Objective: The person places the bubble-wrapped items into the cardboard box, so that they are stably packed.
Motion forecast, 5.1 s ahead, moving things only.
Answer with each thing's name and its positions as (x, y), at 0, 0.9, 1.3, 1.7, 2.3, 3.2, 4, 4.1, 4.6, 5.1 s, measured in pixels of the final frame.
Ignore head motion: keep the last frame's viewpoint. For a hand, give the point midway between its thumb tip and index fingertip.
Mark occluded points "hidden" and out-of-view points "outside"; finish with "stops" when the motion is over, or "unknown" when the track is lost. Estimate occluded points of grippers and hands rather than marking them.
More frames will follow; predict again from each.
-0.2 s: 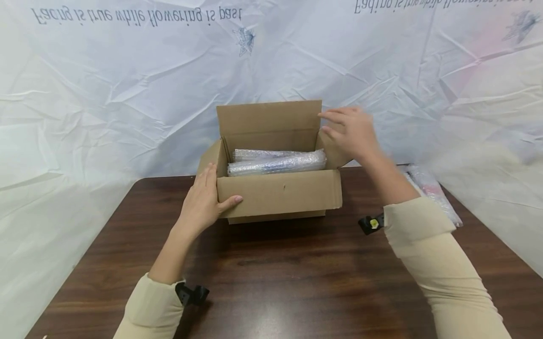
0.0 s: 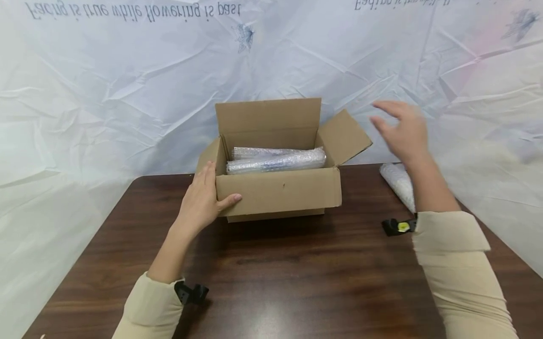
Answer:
white bubble-wrapped roll: (404, 187) (404, 187) (406, 190) (404, 190) (406, 181) (401, 157) (390, 135) (387, 131) (365, 116) (329, 115)
right hand: (376, 110) (410, 183) (410, 193) (412, 191) (415, 178) (416, 153) (406, 139) (404, 137) (385, 133) (349, 131)

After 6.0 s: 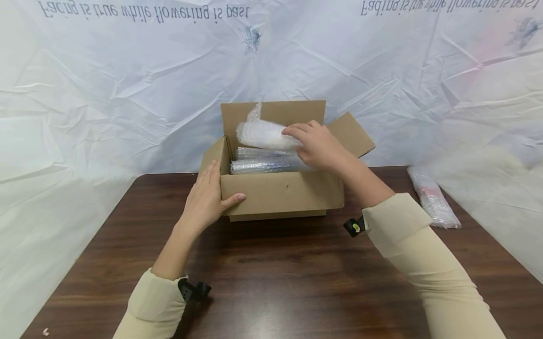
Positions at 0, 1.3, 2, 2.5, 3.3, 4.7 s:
bubble-wrapped item with pink patch: (433, 195) (433, 195) (433, 195) (433, 195) (426, 191) (423, 157)
right hand: (293, 138) (298, 143) (425, 114) (441, 178) (438, 192) (439, 163)

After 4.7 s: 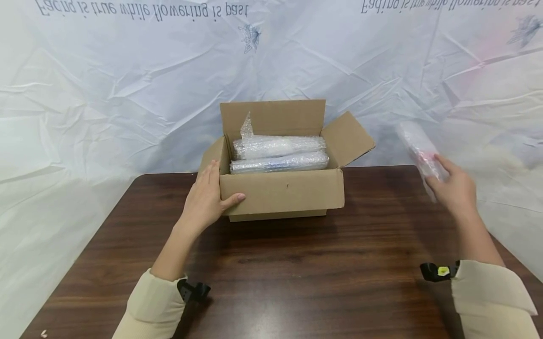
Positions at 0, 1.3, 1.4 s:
bubble-wrapped item with pink patch: (424, 157) (367, 124) (353, 122)
right hand: (440, 163) (388, 140) (380, 140)

